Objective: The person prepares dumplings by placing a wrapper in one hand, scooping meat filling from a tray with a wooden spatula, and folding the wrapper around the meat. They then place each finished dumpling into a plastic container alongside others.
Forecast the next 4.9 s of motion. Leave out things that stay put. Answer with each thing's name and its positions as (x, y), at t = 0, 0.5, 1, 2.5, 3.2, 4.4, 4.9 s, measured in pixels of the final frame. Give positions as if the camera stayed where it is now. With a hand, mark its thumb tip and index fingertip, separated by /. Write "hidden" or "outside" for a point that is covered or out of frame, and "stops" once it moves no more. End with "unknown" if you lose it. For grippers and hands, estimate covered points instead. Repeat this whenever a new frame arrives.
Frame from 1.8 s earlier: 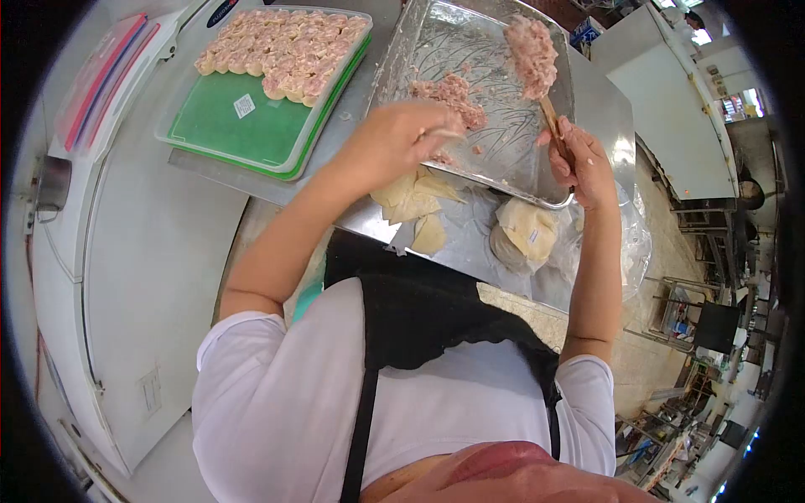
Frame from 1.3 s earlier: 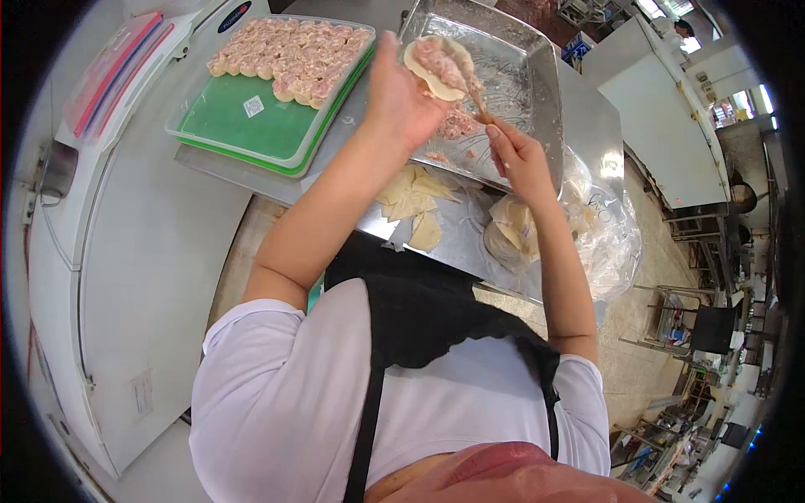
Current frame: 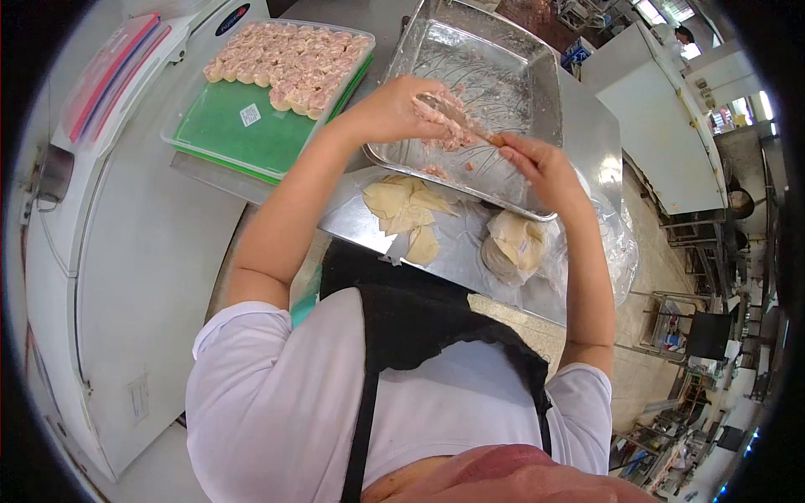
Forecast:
wooden spatula: (475, 128) (522, 134) (477, 127) (492, 138) (491, 140) (301, 72) (298, 74)
dumpling wrapper with meat filling: (434, 111) (427, 98) (436, 102) (241, 93) (277, 93) (247, 89) (247, 89)
left hand: (449, 126)/(451, 108) (444, 122)/(445, 86) (450, 131)/(446, 101) (248, 100)/(238, 69) (282, 103)/(285, 65) (260, 98)/(254, 59) (256, 98)/(253, 60)
right hand: (504, 147)/(497, 135) (542, 161)/(538, 152) (523, 148)/(521, 133) (512, 155)/(511, 148) (506, 154)/(509, 149) (330, 69)/(327, 61) (335, 68)/(332, 57)

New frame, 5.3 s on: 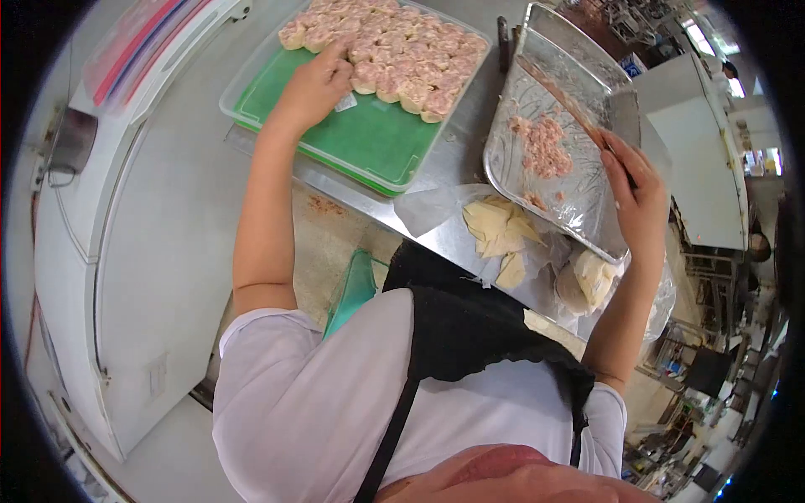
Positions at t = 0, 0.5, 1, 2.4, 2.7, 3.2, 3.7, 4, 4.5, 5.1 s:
wooden spatula: (574, 109) (632, 240) (626, 210) (581, 178) (589, 187) (578, 190) (583, 192) (580, 188) stops
dumpling wrapper with meat filling: (345, 60) (353, 69) (361, 79) stops
dumpling wrapper with meat filling: hidden hidden hidden hidden hidden hidden hidden (551, 245) (554, 252) (571, 208)
left hand: (349, 72)/(355, 39) (442, 105)/(472, 84) (561, 171)/(585, 155) (508, 225)/(512, 211) (511, 226)/(516, 218) (527, 248)/(538, 233) (540, 245)/(541, 238) (548, 252)/(552, 242) (549, 258)/(556, 250) (572, 196)/(575, 195)
right hand: (608, 154)/(606, 132) (643, 288)/(647, 269) (633, 247)/(635, 230) (593, 193)/(589, 188) (602, 203)/(600, 198) (589, 204)/(590, 204) (591, 208)/(590, 202) (586, 209)/(587, 201) (584, 204)/(582, 201) (588, 202)/(583, 200)

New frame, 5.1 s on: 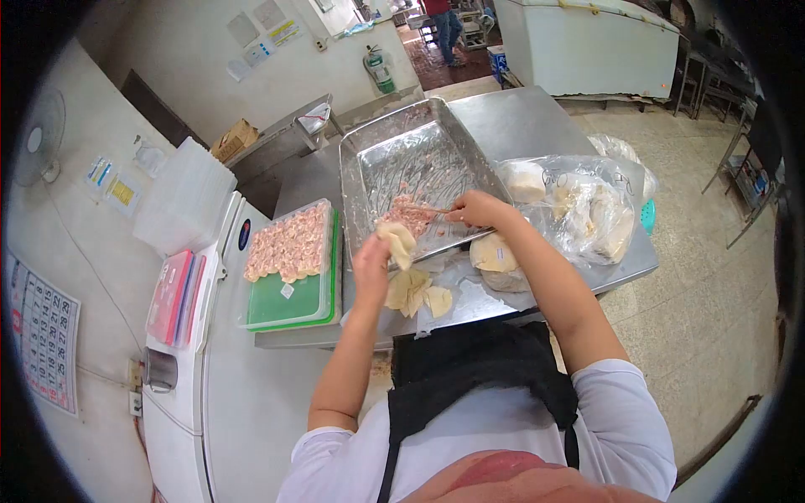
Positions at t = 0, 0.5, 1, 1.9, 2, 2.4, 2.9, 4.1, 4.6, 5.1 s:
wooden spatula: (435, 209) (436, 216) (433, 217) (406, 188) (395, 195) (425, 237) (438, 206) (431, 180) (413, 182) (421, 239)
metal tray: (415, 176) (415, 176) (419, 184) (417, 187) (416, 186) (413, 185) (415, 185) (406, 187) stops
dumpling wrapper with meat filling: (398, 241) (364, 197) (337, 191) (339, 183) (339, 183) (339, 184) (341, 183) (335, 184) stops
left hand: (384, 238)/(394, 233) (359, 182)/(366, 188) (336, 188)/(336, 186) (341, 183)/(338, 181) (342, 183)/(338, 181) (339, 181)/(338, 180) (345, 179)/(340, 179) (339, 183)/(334, 180) stops
right hand: (448, 215)/(456, 215) (450, 221)/(454, 216) (451, 220)/(452, 217) (428, 182)/(420, 180) (422, 188)/(411, 183) (452, 221)/(437, 224) (453, 196)/(462, 189) (453, 184)/(444, 183) (433, 183)/(427, 181) (440, 227)/(445, 224)

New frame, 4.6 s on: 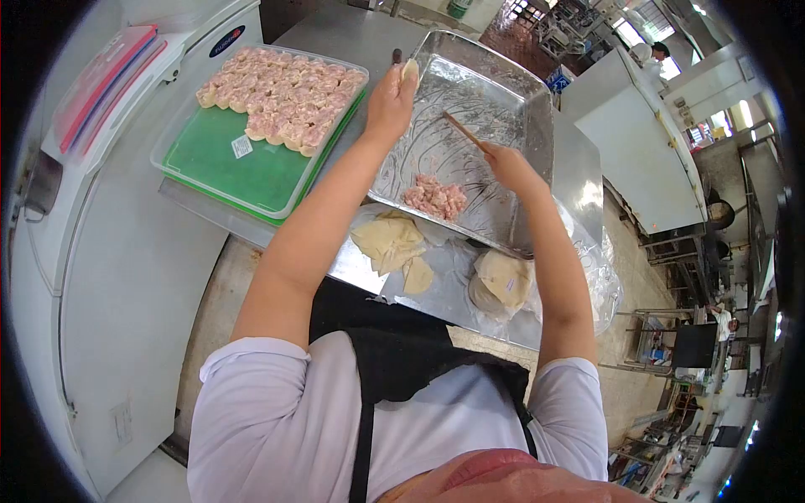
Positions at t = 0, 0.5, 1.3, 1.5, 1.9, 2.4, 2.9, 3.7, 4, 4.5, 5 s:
wooden spatula: (468, 135) (452, 208) (479, 218) (488, 180) (489, 225) (500, 191) (456, 210) (462, 195) (508, 161) (509, 198) (518, 206)
metal tray: (468, 138) (467, 138) (466, 147) (465, 153) (462, 157) (460, 164) (462, 161) (468, 138) stops
dumpling wrapper with meat filling: (410, 72) (412, 72) (415, 72) (419, 79) (428, 84) (437, 86) (434, 97) (418, 97) (496, 135) (478, 164) (490, 182)
left hand: (413, 70)/(407, 63) (416, 71)/(410, 65) (417, 73)/(410, 65) (418, 79)/(412, 71) (421, 79)/(418, 72) (424, 81)/(424, 80) (434, 95)/(428, 90) (415, 69)/(423, 76) (459, 76)/(497, 97) (437, 99)/(467, 120) (474, 192)/(489, 112)
right hand: (487, 155)/(479, 146) (484, 216)/(486, 215) (510, 215)/(514, 212) (517, 190)/(522, 189) (525, 237)/(534, 238) (533, 204)/(535, 202) (492, 224)/(497, 224) (483, 203)/(474, 215) (518, 184)/(510, 177) (538, 235)/(540, 213) (553, 251)/(543, 228)

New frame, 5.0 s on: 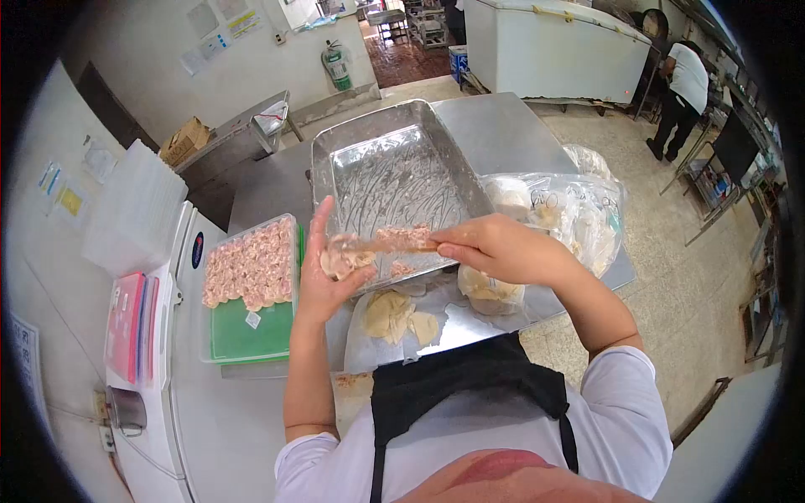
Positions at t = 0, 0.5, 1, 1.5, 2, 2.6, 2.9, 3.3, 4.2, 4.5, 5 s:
wooden spatula: (392, 245) (386, 251) (409, 270) (399, 250) (400, 216) (405, 226) (408, 230) (413, 236) (409, 257) (395, 272) (397, 233)
dumpling wrapper with meat filling: (345, 258) (347, 248) (361, 273) (360, 270) (213, 303) (236, 305) (238, 301) (246, 303) stops
pale dumpling wrapper: hidden hidden hidden hidden hidden hidden hidden hidden (388, 305) (383, 314) (361, 267)
left hand: (368, 259)/(334, 202) (381, 256)/(368, 250) (391, 277)/(376, 252) (394, 276)/(378, 256) (228, 308)/(214, 293) (242, 307)/(212, 285) (246, 306)/(221, 280) (332, 317)/(334, 291) (380, 299)/(379, 293) (386, 306)/(391, 299) (345, 265)/(360, 251)
right hand: (444, 252)/(435, 237) (440, 253)/(432, 241) (456, 278)/(442, 266) (453, 254)/(444, 238) (433, 217)/(434, 212) (432, 222)/(435, 217) (430, 224)/(434, 219) (435, 235)/(444, 228) (437, 242)/(446, 238) (415, 261)/(428, 257) (409, 240)/(411, 257)

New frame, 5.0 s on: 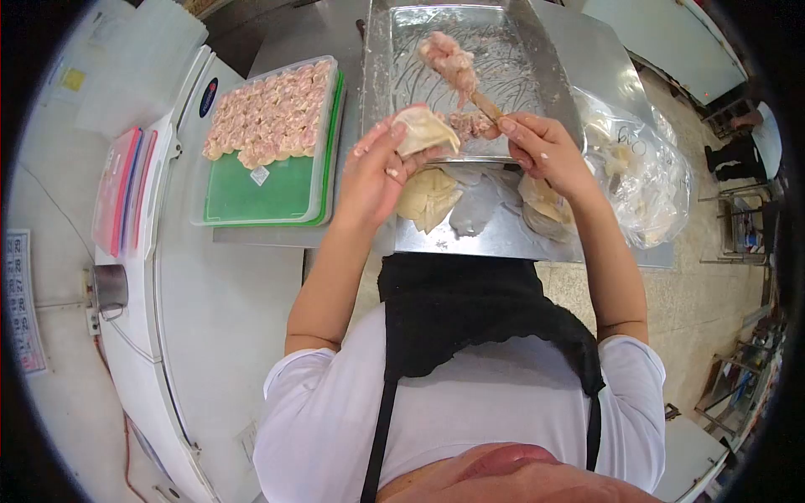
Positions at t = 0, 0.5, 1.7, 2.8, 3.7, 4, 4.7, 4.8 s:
wooden spatula: (483, 104) (513, 99) (504, 67) (501, 50) (503, 128) (504, 125) (488, 82) (477, 88)
pale dumpling wrapper: (424, 131) (453, 120) (461, 114) (479, 106) (402, 75) (384, 68) (406, 81) (440, 79)
left hand: (405, 123)/(426, 111) (461, 109)/(461, 96) (452, 106)/(447, 80) (481, 129)/(476, 80) (381, 57)/(395, 54) (370, 61)/(375, 47) (379, 69)/(388, 51) (380, 61)/(421, 43)
right hand: (499, 118)/(489, 139) (503, 131)/(499, 133) (488, 106)/(493, 101) (501, 94)/(497, 105) (532, 129)/(545, 129) (537, 119)/(553, 120) (505, 95)/(499, 105) (499, 98)/(489, 92)

